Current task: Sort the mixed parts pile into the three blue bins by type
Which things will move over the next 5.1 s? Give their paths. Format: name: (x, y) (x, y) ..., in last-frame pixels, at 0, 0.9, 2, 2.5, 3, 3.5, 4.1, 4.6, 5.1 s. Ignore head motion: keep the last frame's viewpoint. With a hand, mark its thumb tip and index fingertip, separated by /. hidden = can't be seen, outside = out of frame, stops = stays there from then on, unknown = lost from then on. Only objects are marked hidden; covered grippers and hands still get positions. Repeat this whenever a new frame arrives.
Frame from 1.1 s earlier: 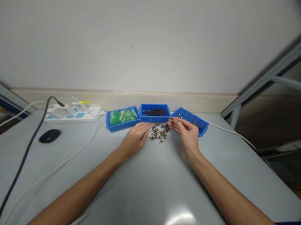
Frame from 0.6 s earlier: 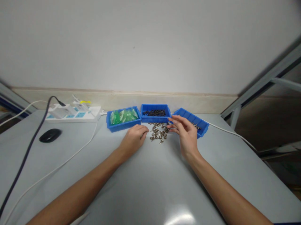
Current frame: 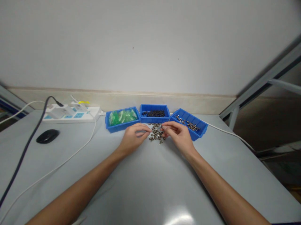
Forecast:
small metal screw: (151, 131) (153, 134) (158, 149) stops
small metal screw: hidden hidden (149, 133) (151, 131) (155, 135) hidden hidden hidden hidden
left hand: (150, 132)/(152, 132) (154, 134)/(150, 131) (147, 135)/(150, 136) (152, 132)/(150, 130) (155, 135)/(151, 132) (149, 139)/(156, 139) (148, 137)/(151, 137) (147, 135)/(151, 136) (155, 134)/(150, 127)
right hand: (162, 128)/(161, 126) (154, 135)/(156, 133) (183, 117)/(185, 115) (160, 132)/(159, 127) (157, 137)/(155, 134) (184, 117)/(182, 115) (177, 119)/(175, 117) (173, 121)/(170, 120) (155, 137)/(154, 132)

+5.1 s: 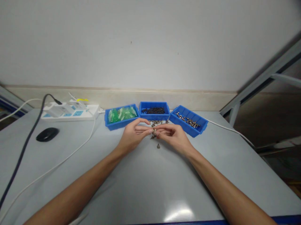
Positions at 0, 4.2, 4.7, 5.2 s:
left hand: (154, 131)/(149, 124) (150, 138)/(156, 136) (149, 136)/(155, 135) (147, 135)/(152, 135)

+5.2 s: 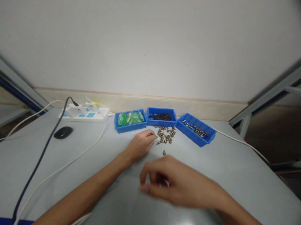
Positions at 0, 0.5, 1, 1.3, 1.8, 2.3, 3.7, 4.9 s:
small metal screw: (156, 136) (159, 132) (161, 134) (163, 137) hidden hidden hidden hidden
left hand: (153, 140)/(158, 141) (158, 135)/(155, 129) (161, 136)/(156, 130) (162, 136)/(159, 131) (158, 140)/(164, 137) (155, 136)/(160, 135) (160, 135)/(159, 129) (153, 135)/(164, 129)

